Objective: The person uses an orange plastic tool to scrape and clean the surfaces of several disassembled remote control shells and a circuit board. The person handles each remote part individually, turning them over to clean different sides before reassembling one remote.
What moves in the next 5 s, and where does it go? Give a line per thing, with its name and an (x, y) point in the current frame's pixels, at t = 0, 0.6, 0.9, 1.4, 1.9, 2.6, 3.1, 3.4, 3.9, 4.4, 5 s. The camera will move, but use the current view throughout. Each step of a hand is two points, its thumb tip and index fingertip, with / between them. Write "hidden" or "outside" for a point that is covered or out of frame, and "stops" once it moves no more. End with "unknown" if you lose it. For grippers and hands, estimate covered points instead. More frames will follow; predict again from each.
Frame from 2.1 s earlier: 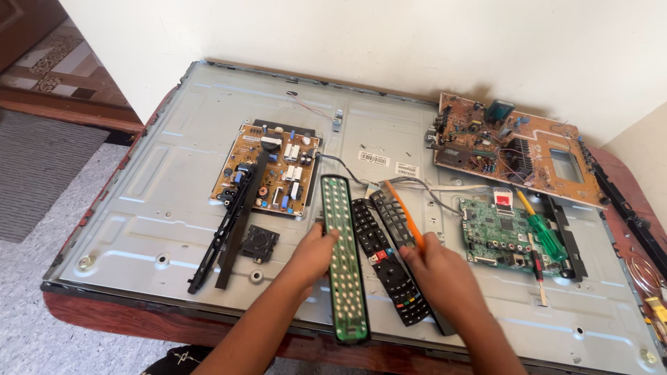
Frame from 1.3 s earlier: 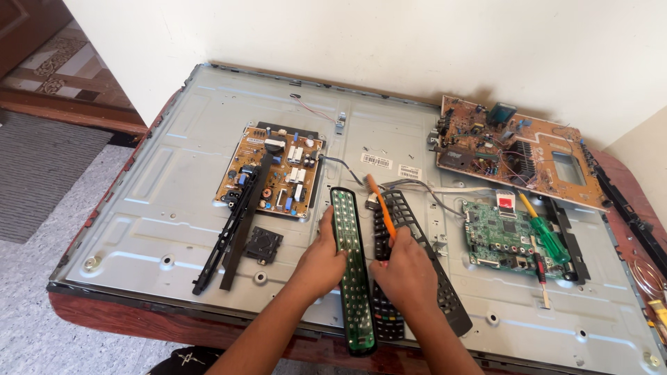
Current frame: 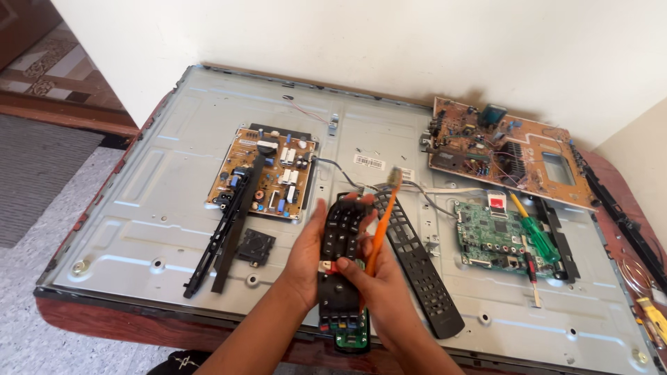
orange toothbrush: (379, 235) (380, 221) (387, 228) (395, 232) (390, 235) (406, 232) (369, 244) (341, 230) (340, 236) (342, 232) (335, 238)
black rubber remote keypad: (340, 265) (326, 246) (328, 251) (336, 258) (343, 259) (332, 254) (331, 251) (328, 247) (327, 250) (332, 255) (318, 249)
left hand: (318, 203)/(354, 200) (319, 198)/(350, 190) (329, 198)/(357, 188) (343, 206)/(366, 201) (332, 205)/(370, 205) (321, 199)/(355, 196) (309, 193)/(338, 181) (301, 194)/(324, 179) (307, 201)/(327, 182) (316, 209)/(336, 192) (294, 200)/(315, 183)
right hand: (342, 257)/(358, 248) (381, 238)/(375, 243) (403, 240)/(394, 218) (414, 244)/(399, 221) (410, 246)/(389, 223) (425, 242)/(406, 220) (395, 257)/(371, 235) (358, 260)/(340, 221) (353, 271)/(340, 227) (352, 265)/(338, 222) (346, 273)/(334, 229)

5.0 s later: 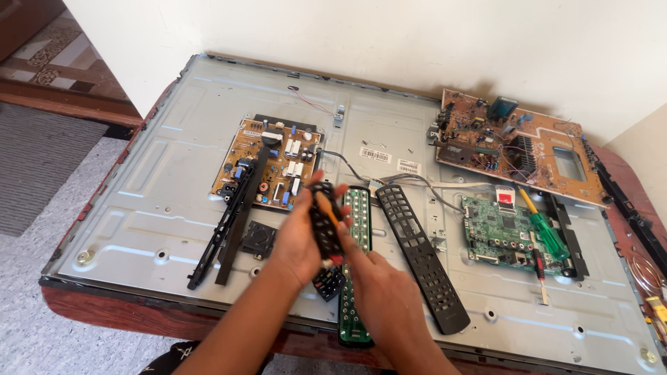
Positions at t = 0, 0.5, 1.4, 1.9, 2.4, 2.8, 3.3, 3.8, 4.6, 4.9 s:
orange toothbrush: (342, 230) (343, 223) (342, 233) (334, 240) (327, 235) (317, 244) (334, 219) (324, 227) (329, 221) (330, 227)
black rubber remote keypad: (327, 242) (331, 247) (319, 242) (311, 238) (311, 237) (298, 228) (322, 229) (311, 211) (304, 197) (313, 197)
left hand: (301, 191)/(321, 174) (315, 197)/(332, 184) (293, 187)/(314, 177) (282, 181)/(305, 169) (278, 178)/(300, 163) (257, 175)/(279, 157) (307, 180)/(319, 166) (278, 173)/(297, 155) (264, 178)/(286, 156) (296, 180)/(304, 167)
right hand: (352, 266)/(340, 221) (352, 256)/(343, 216) (355, 269)/(343, 224) (351, 279)/(338, 235) (342, 276)/(330, 228) (333, 284)/(319, 236) (347, 258)/(336, 214) (340, 266)/(326, 221) (340, 261)/(330, 214) (335, 282)/(337, 224)

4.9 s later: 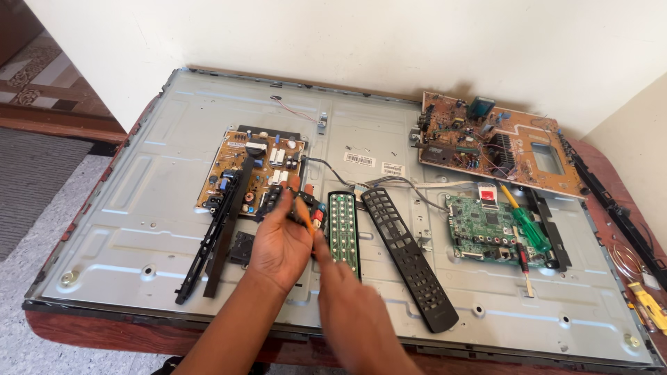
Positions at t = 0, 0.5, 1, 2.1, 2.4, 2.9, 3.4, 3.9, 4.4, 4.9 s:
orange toothbrush: (316, 233) (325, 230) (307, 241) (306, 233) (317, 220) (319, 217) (316, 212) (327, 202) (319, 207) (334, 206)
black rubber remote keypad: (298, 205) (315, 208) (298, 197) (300, 203) (319, 206) (321, 206) (329, 202) (319, 199) (306, 193) (310, 196)
left hand: (281, 189)/(288, 175) (291, 198)/(303, 174) (261, 184)/(278, 164) (266, 191)/(285, 177) (270, 191)/(301, 170) (295, 199)/(311, 185) (294, 191)/(306, 168) (292, 195)/(298, 171) (281, 189)/(289, 166) (294, 196)/(298, 174)
right hand: (323, 287)/(322, 230) (333, 282)/(337, 229) (316, 295)/(317, 237) (325, 292)/(313, 232) (331, 268)/(319, 219) (331, 262)/(321, 213) (331, 260)/(318, 212) (339, 254)/(333, 201) (327, 255)/(327, 205) (339, 254)/(343, 205)

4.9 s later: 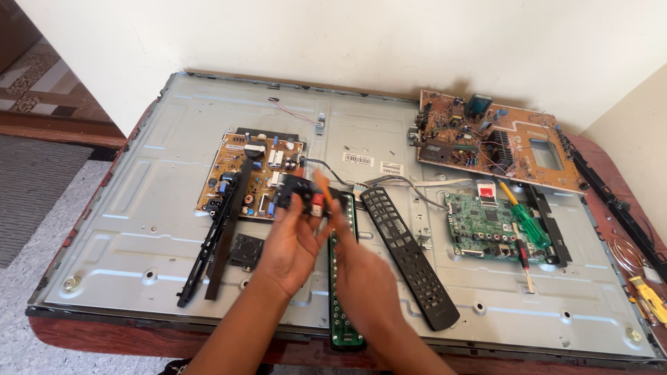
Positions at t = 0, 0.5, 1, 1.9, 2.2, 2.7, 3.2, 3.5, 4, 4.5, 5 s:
orange toothbrush: (333, 206) (320, 219) (328, 215) (322, 214) (325, 216) (322, 217) (326, 211) (315, 225) (314, 226) (315, 226) (310, 231)
black rubber remote keypad: (310, 197) (296, 202) (279, 195) (294, 195) (298, 194) (304, 200) (302, 197) (278, 196) (269, 193) (270, 191) (280, 193)
left hand: (294, 198)/(297, 176) (269, 197)/(278, 177) (238, 188)/(270, 168) (288, 192)/(299, 170) (281, 190)/(295, 167) (285, 194)/(307, 177) (295, 198)/(308, 182) (280, 192)/(289, 169) (273, 191)/(274, 164) (261, 188)/(266, 166) (278, 188)/(274, 161)
right hand: (340, 254)/(343, 205) (328, 273)/(325, 217) (334, 268)/(336, 216) (333, 270)/(334, 220) (339, 271)/(334, 214) (340, 275)/(333, 216) (340, 268)/(335, 212) (331, 286)/(324, 226) (330, 288)/(323, 225) (334, 289)/(324, 225) (324, 288)/(322, 230)

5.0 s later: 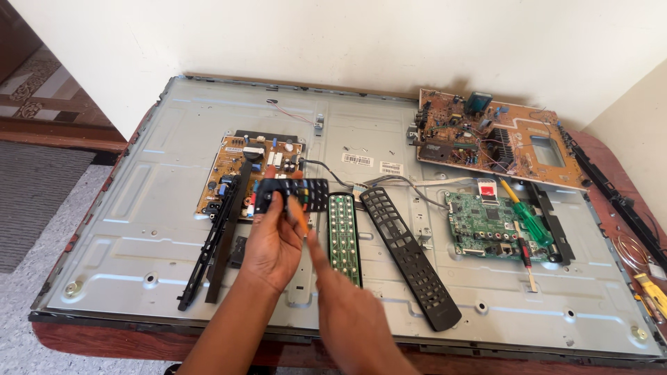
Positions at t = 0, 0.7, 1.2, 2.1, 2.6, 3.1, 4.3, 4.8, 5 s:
orange toothbrush: (308, 233) (319, 227) (317, 228) (344, 207) (320, 225) (331, 219) (335, 218) (326, 225) (320, 231)
black rubber remote keypad: (278, 195) (281, 198) (282, 198) (300, 202) (274, 203) (283, 209) (278, 209) (268, 211) (268, 210)
left hand: (276, 190)/(271, 163) (291, 200)/(283, 173) (292, 202)/(284, 174) (317, 205)/(324, 199) (289, 200)/(285, 185) (307, 210)/(308, 198) (296, 205)/(299, 192) stops
right hand: (323, 290)/(320, 232) (337, 289)/(329, 229) (336, 294)/(326, 230) (352, 258)/(351, 201) (340, 284)/(331, 225) (346, 275)/(337, 215) (345, 269)/(342, 214) (346, 283)/(336, 223) (340, 288)/(330, 228)

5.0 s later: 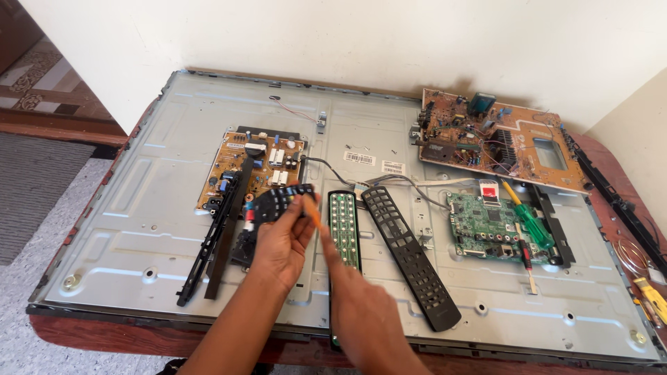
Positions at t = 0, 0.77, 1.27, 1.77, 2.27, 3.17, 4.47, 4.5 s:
orange toothbrush: (321, 229) (391, 203) (459, 208) (348, 235) (357, 215) (370, 194) (307, 238) (311, 232)
black rubber remote keypad: (269, 207) (334, 213) (334, 215) (286, 216) (311, 237) (320, 244) (297, 239) (300, 241)
left hand: (298, 199)/(302, 193) (359, 230)/(362, 203) (275, 184)/(296, 158) (216, 177)/(273, 150) (308, 191)/(324, 196) (316, 197)/(330, 172) (262, 185)/(287, 168) (269, 187)/(293, 171)
right hand: (340, 286)/(332, 226) (366, 229)/(367, 220) (419, 234)/(420, 228) (335, 278)/(333, 264) (335, 256)/(336, 238) (366, 223)/(355, 209) (332, 279)/(313, 233) (335, 272)/(318, 229)

